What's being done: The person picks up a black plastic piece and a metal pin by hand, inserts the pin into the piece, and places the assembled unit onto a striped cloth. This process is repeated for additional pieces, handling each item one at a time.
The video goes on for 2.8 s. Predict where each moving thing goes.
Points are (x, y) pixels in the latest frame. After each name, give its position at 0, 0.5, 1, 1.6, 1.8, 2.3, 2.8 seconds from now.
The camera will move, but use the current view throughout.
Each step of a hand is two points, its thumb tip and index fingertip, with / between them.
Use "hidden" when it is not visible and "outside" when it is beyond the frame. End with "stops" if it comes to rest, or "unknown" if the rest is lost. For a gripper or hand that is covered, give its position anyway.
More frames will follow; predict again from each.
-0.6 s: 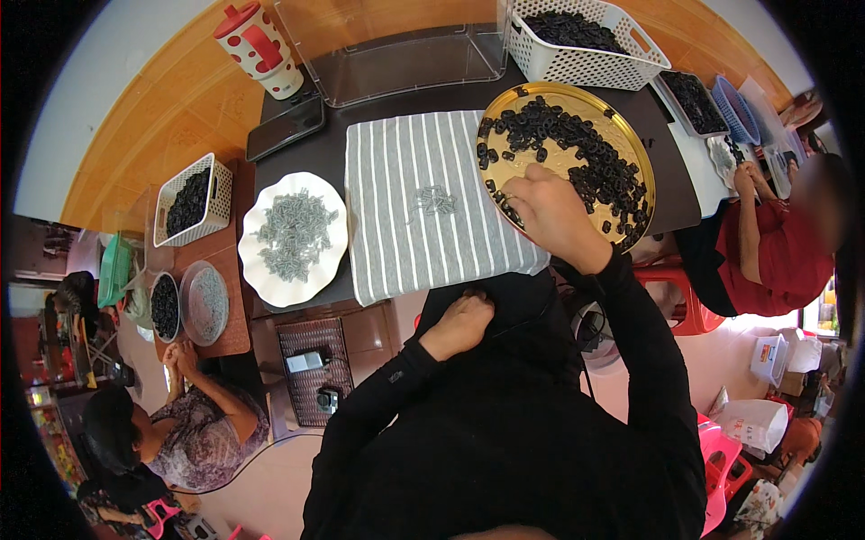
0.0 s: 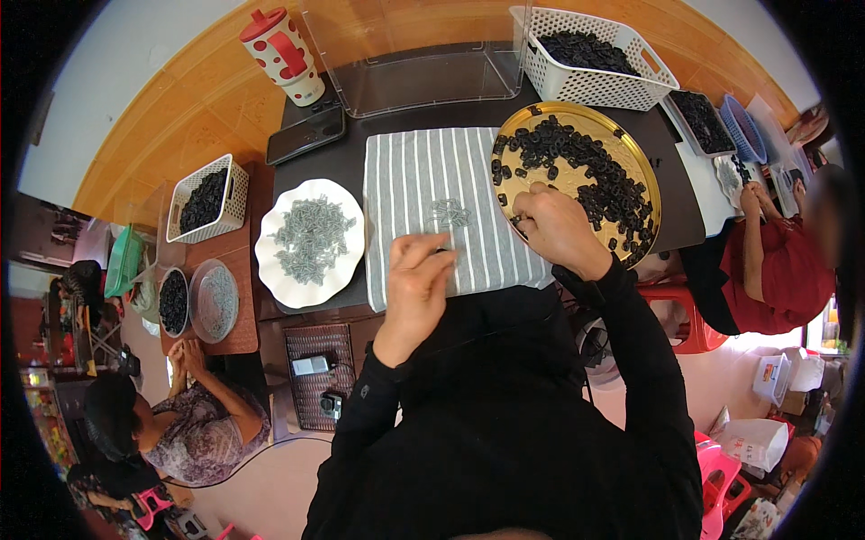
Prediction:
left hand: (442, 268)/(453, 251) (448, 264)/(445, 246) (443, 269)/(445, 262) (440, 270)/(454, 250) (438, 271)/(448, 252) (420, 240)/(424, 235) (457, 264)/(465, 264)
right hand: (526, 219)/(529, 217) (527, 216)/(524, 211) (492, 268)/(483, 258) (487, 260)/(481, 253) (484, 259)/(479, 253) (485, 258)/(476, 253) (482, 256)/(472, 246)

